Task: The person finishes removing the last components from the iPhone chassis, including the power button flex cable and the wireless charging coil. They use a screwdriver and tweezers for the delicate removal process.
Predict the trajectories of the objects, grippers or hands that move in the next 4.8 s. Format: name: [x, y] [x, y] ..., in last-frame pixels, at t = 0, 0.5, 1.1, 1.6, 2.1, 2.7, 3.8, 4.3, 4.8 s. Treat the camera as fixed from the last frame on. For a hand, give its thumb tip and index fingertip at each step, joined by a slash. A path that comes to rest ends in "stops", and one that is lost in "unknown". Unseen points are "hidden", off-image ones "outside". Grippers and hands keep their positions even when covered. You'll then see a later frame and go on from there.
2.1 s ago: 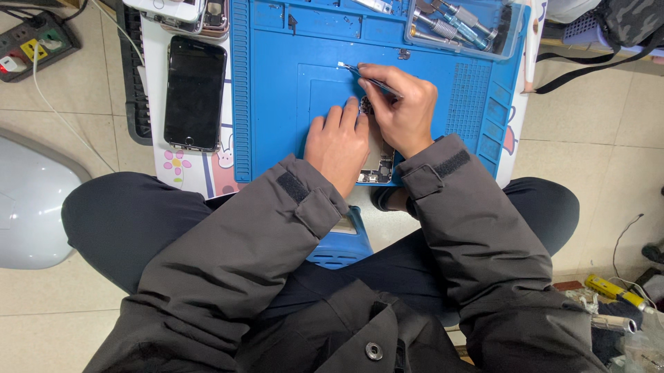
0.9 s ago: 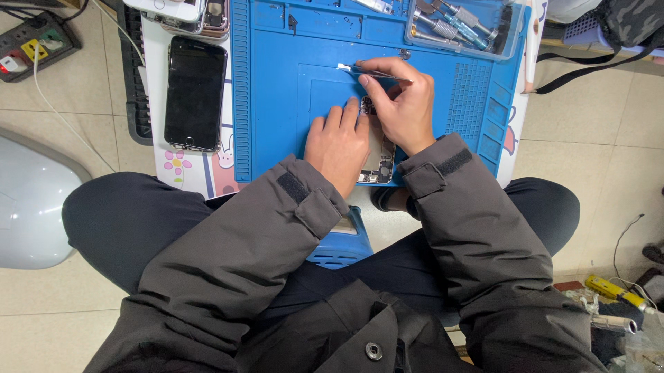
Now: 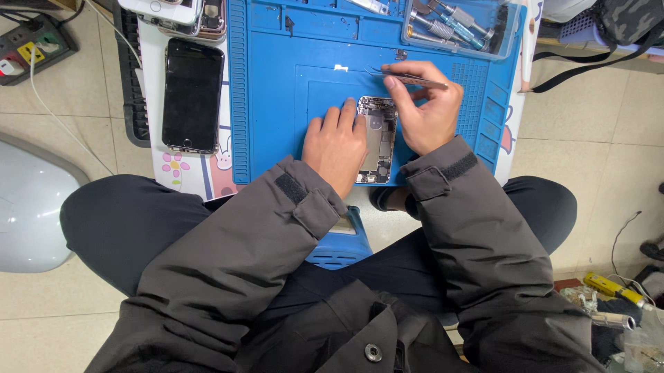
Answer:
metal curved tweezers: [411, 80] [442, 109] [412, 108] [411, 105] [410, 104] [409, 107] [416, 105] [417, 103] [415, 99]
right hand: [389, 78]/[390, 67] [429, 101]/[425, 96] [393, 106]/[391, 108] [393, 98]/[388, 103] [392, 98]/[386, 103] [391, 100]/[384, 104] [400, 100]/[396, 104] [401, 100]/[396, 105] [396, 95]/[392, 102]

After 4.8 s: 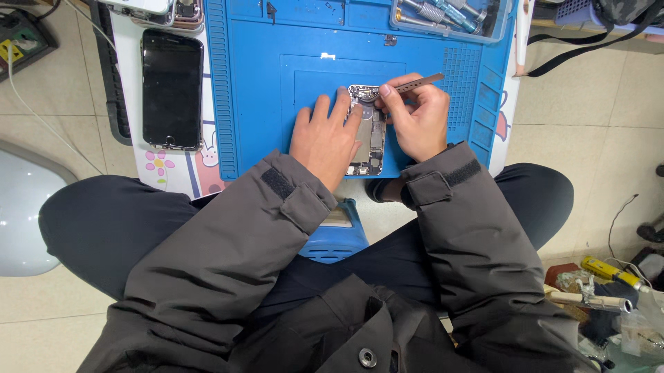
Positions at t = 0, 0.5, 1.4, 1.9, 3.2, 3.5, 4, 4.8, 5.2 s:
metal curved tweezers: [405, 87] [406, 87] [466, 88] [514, 77] [453, 90] [444, 91] [445, 100] stops
light blue precision screwdriver: [453, 13] [453, 13] [453, 13] [453, 13] [453, 13] [453, 13] [453, 13] outside [420, 65]
left hand: [358, 142]/[357, 110] [358, 142]/[358, 110] [348, 82]/[352, 78] [290, 4]/[283, 6] [356, 128]/[355, 94] [353, 132]/[352, 101] stops
right hand: [386, 84]/[381, 90] [386, 85]/[383, 91] [402, 81]/[399, 84] [426, 71]/[419, 74] [420, 117]/[418, 85] [420, 122]/[415, 95] [439, 54]/[442, 48] outside [419, 55]/[426, 56]

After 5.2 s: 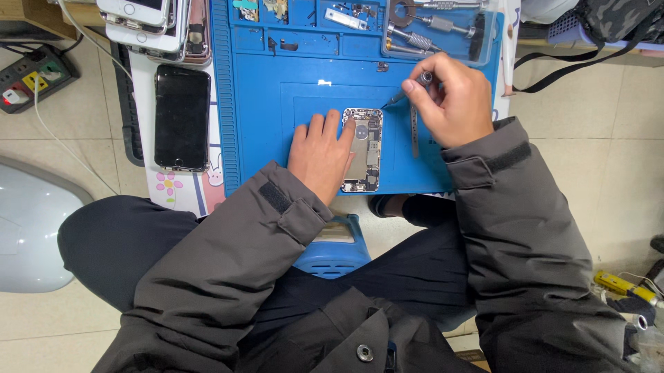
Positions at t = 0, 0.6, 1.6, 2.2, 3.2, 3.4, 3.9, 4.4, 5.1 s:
light blue precision screwdriver: [409, 90] [398, 99] [378, 107] [348, 113] [362, 114] [360, 112] [363, 111] stops
left hand: [352, 155]/[350, 119] [352, 156]/[350, 119] [350, 154]/[350, 124] [348, 154]/[345, 128] [343, 144]/[345, 127] [344, 144]/[348, 122] [347, 150]/[348, 124] stops
right hand: [408, 81]/[415, 82] [388, 96]/[401, 93] [367, 105]/[376, 102] [355, 100]/[358, 104] [355, 107]/[362, 94] [357, 111]/[357, 104] [367, 110]/[362, 103] [365, 112]/[363, 105] [370, 110]/[364, 106]

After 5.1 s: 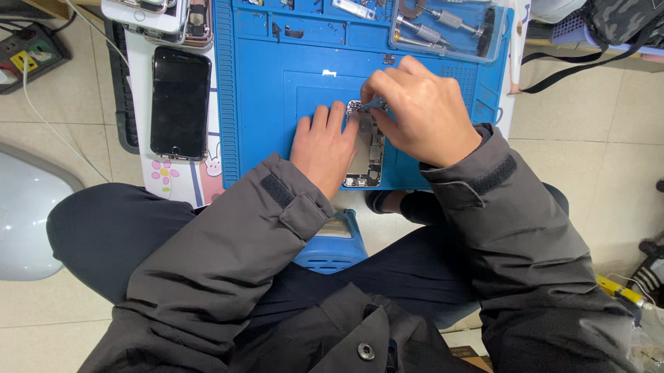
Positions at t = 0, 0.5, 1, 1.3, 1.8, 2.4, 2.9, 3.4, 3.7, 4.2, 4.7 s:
light blue precision screwdriver: [375, 105] [377, 102] [427, 87] [432, 87] [431, 87] [431, 86] [429, 88] [429, 87] [419, 93] [376, 112] [374, 116]
left hand: [351, 147]/[352, 117] [352, 148]/[353, 114] [361, 129]/[359, 109] [369, 111]/[367, 103] [368, 111]/[368, 102] [368, 111]/[368, 103] [363, 110]/[364, 100] [365, 110]/[367, 100] [375, 112]/[375, 97] [362, 104]/[362, 85] [354, 99]/[352, 79]
right hand: [377, 103]/[372, 98] [380, 101]/[375, 96] [409, 83]/[428, 75] [412, 81]/[432, 75] [412, 82]/[431, 77] [413, 80]/[431, 77] [410, 77]/[427, 77] [411, 76]/[426, 79] [408, 83]/[406, 80] [381, 116]/[378, 104] [391, 107]/[387, 98]

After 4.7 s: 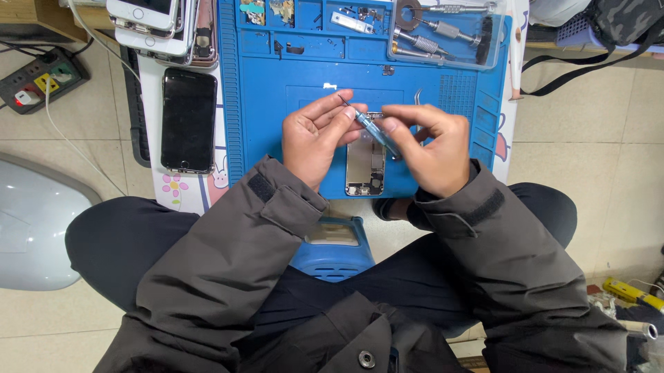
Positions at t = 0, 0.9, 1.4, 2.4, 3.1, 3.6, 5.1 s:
metal curved tweezers: [417, 99] [424, 108] [447, 101] [424, 113] [417, 118] [416, 118] [363, 71]
light blue precision screwdriver: [371, 127] [352, 119] [377, 159] [376, 159] [375, 163] [376, 164] [372, 200]
left hand: [351, 111]/[350, 92] [332, 96]/[327, 72] [368, 133]/[373, 114] [370, 139]/[372, 118] [370, 141]/[372, 121] [369, 141]/[371, 123] [378, 177]/[389, 169]
right hand: [388, 119]/[384, 109] [439, 104]/[411, 103] [437, 89]/[446, 75] [393, 118]/[399, 112] [386, 122]/[390, 116] [385, 120]/[389, 116] [348, 77]/[343, 76]

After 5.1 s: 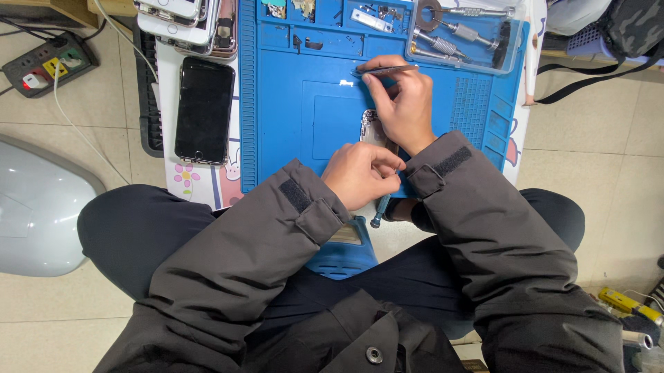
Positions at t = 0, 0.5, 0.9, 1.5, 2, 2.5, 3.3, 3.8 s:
metal curved tweezers: [386, 69] [380, 69] [378, 69] [429, 116] [428, 128] [368, 143] [448, 108] [447, 105]
light blue precision screwdriver: [385, 199] [384, 199] [382, 199] [337, 132] [329, 126] [345, 123] [429, 89] [428, 89]
left hand: [392, 177]/[403, 169] [391, 178]/[403, 170] [390, 176]/[402, 170] [372, 105]/[372, 104] [358, 94]/[358, 92] [363, 88]/[369, 94] [297, 1]/outside [298, 0]/outside
right hand: [368, 75]/[363, 74] [366, 70]/[364, 61] [367, 67]/[363, 62] [392, 112]/[394, 107] [396, 117]/[396, 113] [353, 153]/[359, 149] [428, 118]/[434, 119] [426, 114]/[433, 115]

